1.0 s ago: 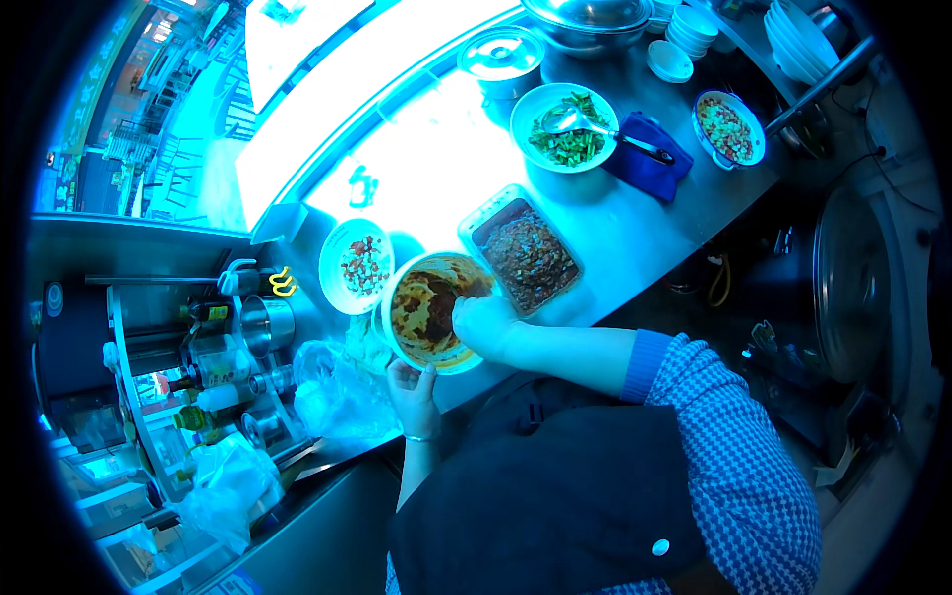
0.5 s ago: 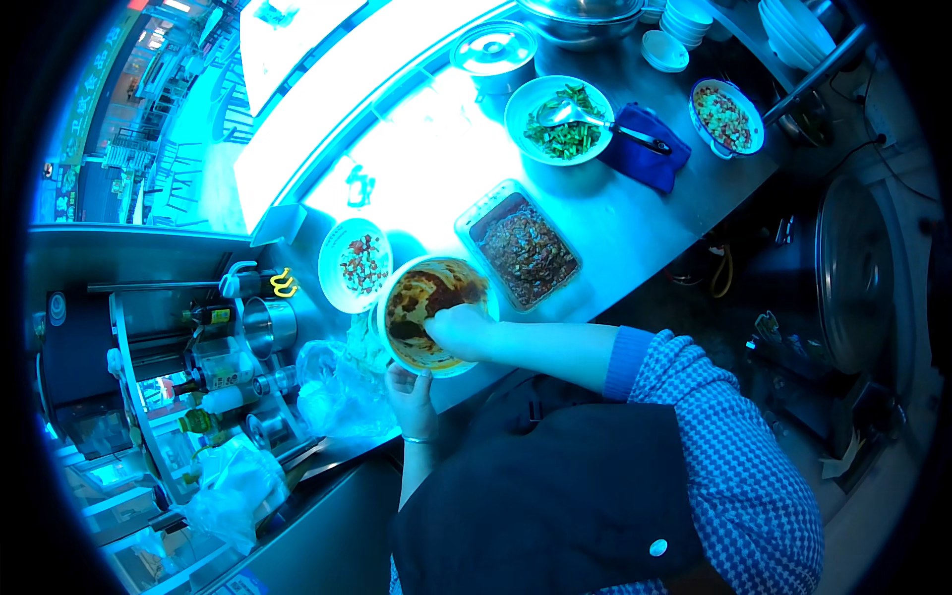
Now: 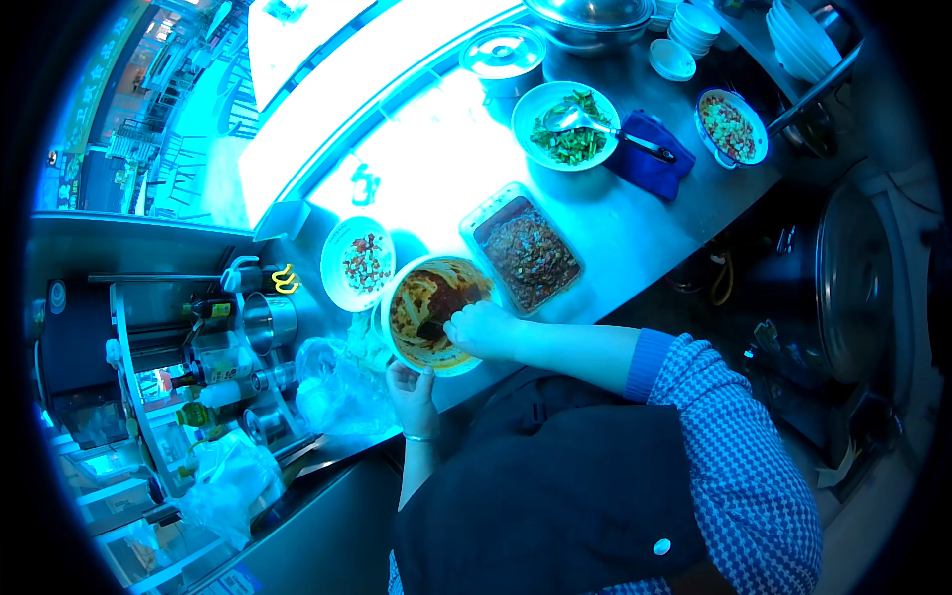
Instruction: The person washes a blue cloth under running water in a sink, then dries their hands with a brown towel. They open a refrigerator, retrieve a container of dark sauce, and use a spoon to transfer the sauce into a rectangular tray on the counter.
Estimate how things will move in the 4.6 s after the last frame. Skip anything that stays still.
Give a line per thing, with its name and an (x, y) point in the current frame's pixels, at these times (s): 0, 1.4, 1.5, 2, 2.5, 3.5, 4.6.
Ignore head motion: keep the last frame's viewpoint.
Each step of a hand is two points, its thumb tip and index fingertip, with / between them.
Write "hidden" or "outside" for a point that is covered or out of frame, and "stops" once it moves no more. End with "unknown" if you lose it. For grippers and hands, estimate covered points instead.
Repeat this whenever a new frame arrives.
white plastic sauce tub: (439, 314) (439, 309) (438, 308) (432, 296) (439, 268) (458, 234) (457, 224)
sauce spoon: (434, 329) (439, 309) (434, 302) (449, 268) (451, 281) hidden (518, 255)
left hand: (430, 369)/(413, 362) (436, 365)/(418, 359) (437, 364)/(419, 358) (444, 353)/(421, 346) (454, 336)/(427, 327) (487, 318)/(466, 305) (484, 309)/(464, 293)
right hand: (463, 334)/(456, 324) (465, 325)/(463, 316) (461, 320)/(459, 312) (470, 294)/(463, 284) (479, 297)/(460, 280) (520, 277)/(508, 260) (548, 283)/(538, 264)

